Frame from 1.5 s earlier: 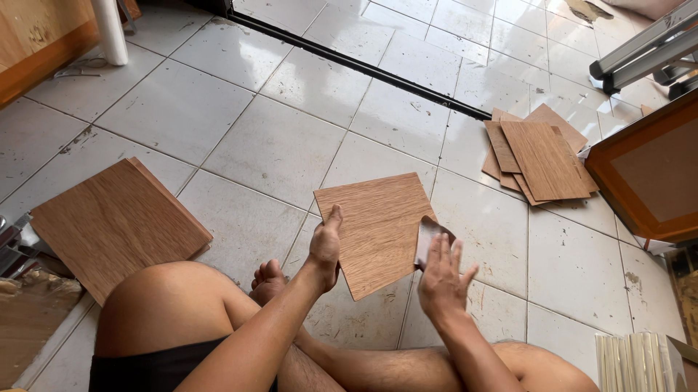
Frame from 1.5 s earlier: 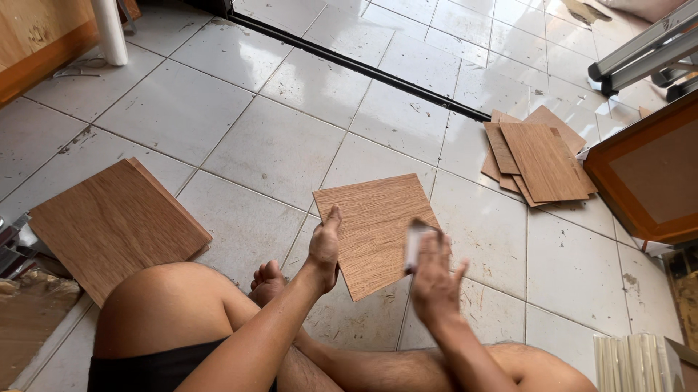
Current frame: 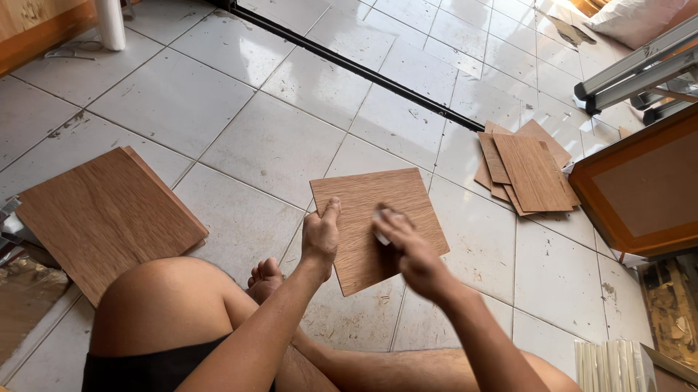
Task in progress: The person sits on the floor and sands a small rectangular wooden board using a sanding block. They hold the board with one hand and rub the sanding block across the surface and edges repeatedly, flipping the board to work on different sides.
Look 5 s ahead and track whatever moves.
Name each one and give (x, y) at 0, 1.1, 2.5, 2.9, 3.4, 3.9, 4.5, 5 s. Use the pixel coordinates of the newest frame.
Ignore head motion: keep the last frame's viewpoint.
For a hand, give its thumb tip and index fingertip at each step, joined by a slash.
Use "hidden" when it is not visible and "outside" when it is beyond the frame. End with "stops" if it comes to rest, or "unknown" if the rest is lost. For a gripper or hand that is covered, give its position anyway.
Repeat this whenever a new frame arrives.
reddish-brown plywood board: (378, 228) (392, 219) (395, 223) (386, 222) (334, 209) (368, 201) (391, 231) (399, 247)
folded maroon sandpaper: (386, 224) (366, 224) (493, 222) (481, 197) (363, 185) (359, 218) (442, 217) (464, 209)
left hand: (338, 207)/(343, 220) (340, 196)/(369, 208) (340, 185)/(323, 188) (396, 223)/(357, 176) (342, 206)/(352, 210) (341, 192)/(359, 194) (371, 220)/(372, 203) (377, 228)/(383, 207)
right hand: (412, 259)/(375, 224) (367, 266)/(352, 220) (472, 240)/(472, 233) (486, 227)/(489, 201) (343, 205)/(342, 235) (364, 252)/(362, 223) (434, 212)/(449, 199) (456, 196)/(470, 191)

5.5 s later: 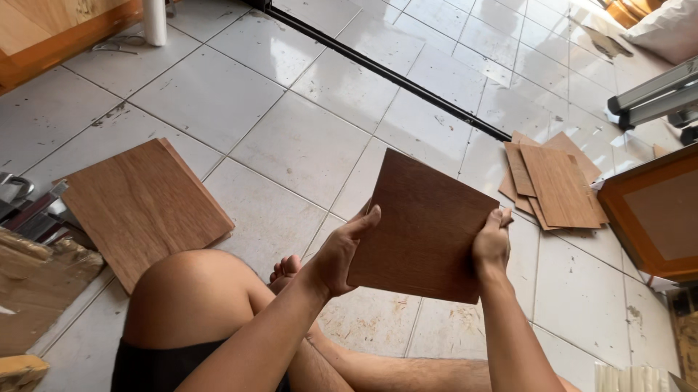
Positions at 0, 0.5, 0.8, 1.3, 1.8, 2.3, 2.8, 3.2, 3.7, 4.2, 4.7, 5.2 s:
reddish-brown plywood board: (422, 229) (402, 209) (405, 219) (380, 198) (388, 204) (410, 227) (545, 181) (558, 189) stops
plywood board with streaked grain: (145, 211) (145, 211) (145, 211) (145, 211) (145, 211) (145, 211) (145, 211) (145, 211) (145, 211) (129, 212) (227, 176) (391, 228)
folded maroon sandpaper: (504, 217) (417, 224) (365, 215) (349, 248) (413, 243) (429, 306) stops
left hand: (382, 211)/(390, 193) (360, 193)/(382, 188) (353, 200)/(380, 192) (343, 202)/(363, 196) (340, 189)/(361, 187) (363, 208)/(367, 208) (336, 213)/(346, 228) (363, 222)/(364, 248) (212, 189)/(214, 192) (219, 191)/(204, 192) (252, 172)/(246, 164) (335, 220)/(279, 238)
right hand: (497, 210)/(508, 214) (413, 227)/(439, 201) (357, 235)/(366, 193) (349, 286)/(341, 235) (411, 260)/(405, 230) (507, 287)/(478, 259) (536, 268)/(528, 258) (473, 276)/(468, 266) (234, 211)/(244, 205) (212, 232)/(227, 225) (298, 205)/(297, 215) (414, 280)/(419, 283)

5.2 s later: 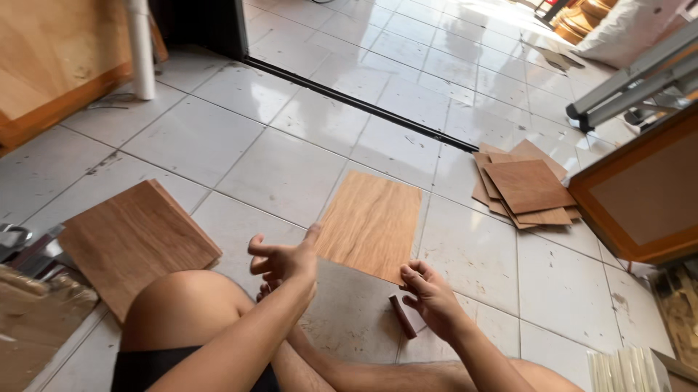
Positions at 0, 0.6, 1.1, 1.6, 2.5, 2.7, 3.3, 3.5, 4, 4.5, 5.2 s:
plywood board with streaked grain: (369, 225) (374, 232) (393, 252) (381, 254) (378, 243) (391, 232) (384, 233) (393, 236) (399, 238) (384, 243) (384, 247)
folded maroon sandpaper: (408, 315) (420, 291) (419, 218) (423, 210) (450, 213) (437, 196) (368, 199) (436, 200) (426, 197) (430, 196) (445, 202)
left hand: (317, 226)/(268, 251) (323, 227)/(332, 224) (376, 249)/(371, 244) (376, 244)/(375, 242) (370, 238)/(372, 237) (372, 235)/(375, 235) (372, 241)/(373, 241) (377, 244)/(383, 245) (379, 246)/(381, 249) (371, 243)/(374, 240) (375, 242)/(378, 239)
right hand: (403, 274)/(410, 276) (399, 317)/(421, 297) (411, 249)/(414, 244) (432, 230)/(420, 211) (448, 229)/(437, 206) (431, 227)/(420, 200) (375, 243)/(356, 206) (427, 225)/(417, 193) (415, 229)/(409, 190) (436, 228)/(425, 189) (437, 223)/(431, 192)

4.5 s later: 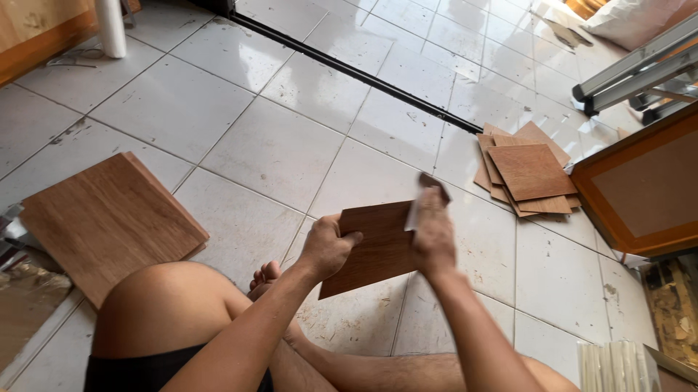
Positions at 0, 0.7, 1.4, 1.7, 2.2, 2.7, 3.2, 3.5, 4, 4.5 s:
plywood board with streaked grain: (378, 246) (378, 252) (379, 257) (379, 255) (383, 254) (374, 258) (378, 258) (368, 258) (372, 254) (382, 240)
folded maroon sandpaper: (428, 198) (441, 204) (400, 200) (372, 204) (363, 204) (411, 208) (355, 202) (400, 207) (406, 201) (481, 196)
left hand: (362, 241)/(365, 238) (366, 241)/(370, 238) (363, 247)/(366, 248) (355, 250)/(363, 249) (354, 244)/(361, 249) (358, 245)/(357, 243) (353, 244)/(359, 243) (351, 243)/(350, 238) (355, 242)/(352, 234) (364, 236)/(362, 231)
right hand: (429, 230)/(421, 189) (430, 224)/(427, 192) (400, 234)/(388, 198) (372, 232)/(362, 209) (365, 247)/(344, 211) (408, 243)/(405, 201) (366, 244)/(343, 210) (401, 239)/(394, 206) (404, 229)/(398, 195) (466, 223)/(472, 193)

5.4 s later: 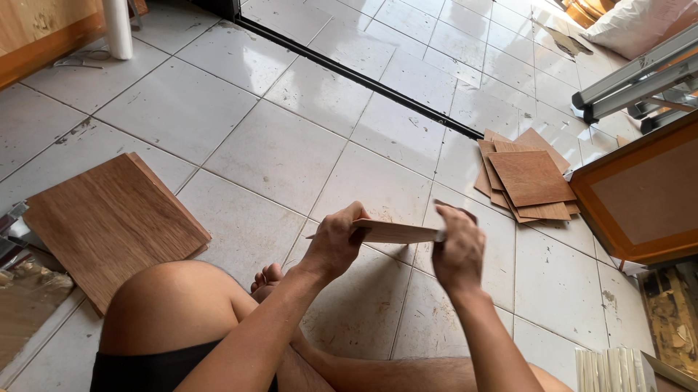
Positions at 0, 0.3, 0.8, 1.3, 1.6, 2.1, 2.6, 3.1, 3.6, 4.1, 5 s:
plywood board with streaked grain: (389, 232) (394, 241) (379, 226) (345, 231) (342, 232) (341, 232) (342, 231) (339, 234) (342, 234) (340, 233) (355, 233)
folded maroon sandpaper: (454, 220) (386, 220) (440, 247) (345, 265) (382, 256) (368, 261) (359, 266) (359, 265) (377, 267) (367, 267) (424, 259)
left hand: (372, 232)/(368, 236) (374, 243)/(374, 242) (344, 236)/(313, 202) (318, 209)/(320, 212) (307, 208)/(314, 208) (306, 209)/(314, 212) (314, 208)/(319, 208) (309, 212)/(317, 215) (312, 208)/(321, 217) (311, 210)/(320, 215) (319, 206)/(339, 212)
right hand: (441, 237)/(438, 209) (380, 255)/(366, 214) (438, 271)/(431, 248) (335, 300)/(331, 266) (384, 291)/(378, 248) (368, 298)/(365, 249) (354, 305)/(352, 252) (354, 297)/(346, 250) (379, 298)/(376, 261) (379, 298)/(373, 258) (425, 277)/(416, 254)

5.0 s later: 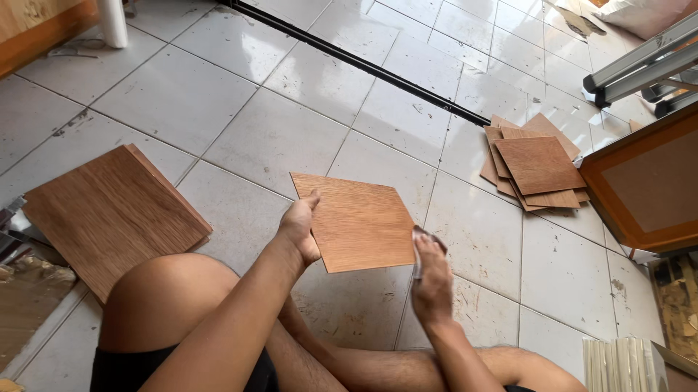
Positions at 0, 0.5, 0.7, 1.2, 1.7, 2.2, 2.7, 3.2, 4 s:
plywood board with streaked grain: (357, 223) (346, 229) (318, 239) (319, 224) (386, 218) (386, 222) (388, 219) (394, 218) (375, 262)
folded maroon sandpaper: (428, 248) (432, 212) (397, 209) (393, 195) (411, 187) (385, 179) (395, 175) (484, 226) (384, 181)
left hand: (320, 196)/(341, 201) (379, 262)/(371, 236) (339, 237)/(340, 237) (283, 213)/(294, 215) (354, 222)/(353, 228) (358, 229)/(357, 239) (362, 226)/(366, 234) (364, 229)/(364, 230) (375, 244)/(378, 242)
right hand: (429, 267)/(419, 243) (423, 241)/(403, 223) (401, 240)/(387, 210) (395, 231)/(384, 190) (408, 216)/(397, 182) (387, 216)/(370, 169) (393, 212)/(381, 161) (476, 231)/(481, 233) (403, 212)/(384, 174)

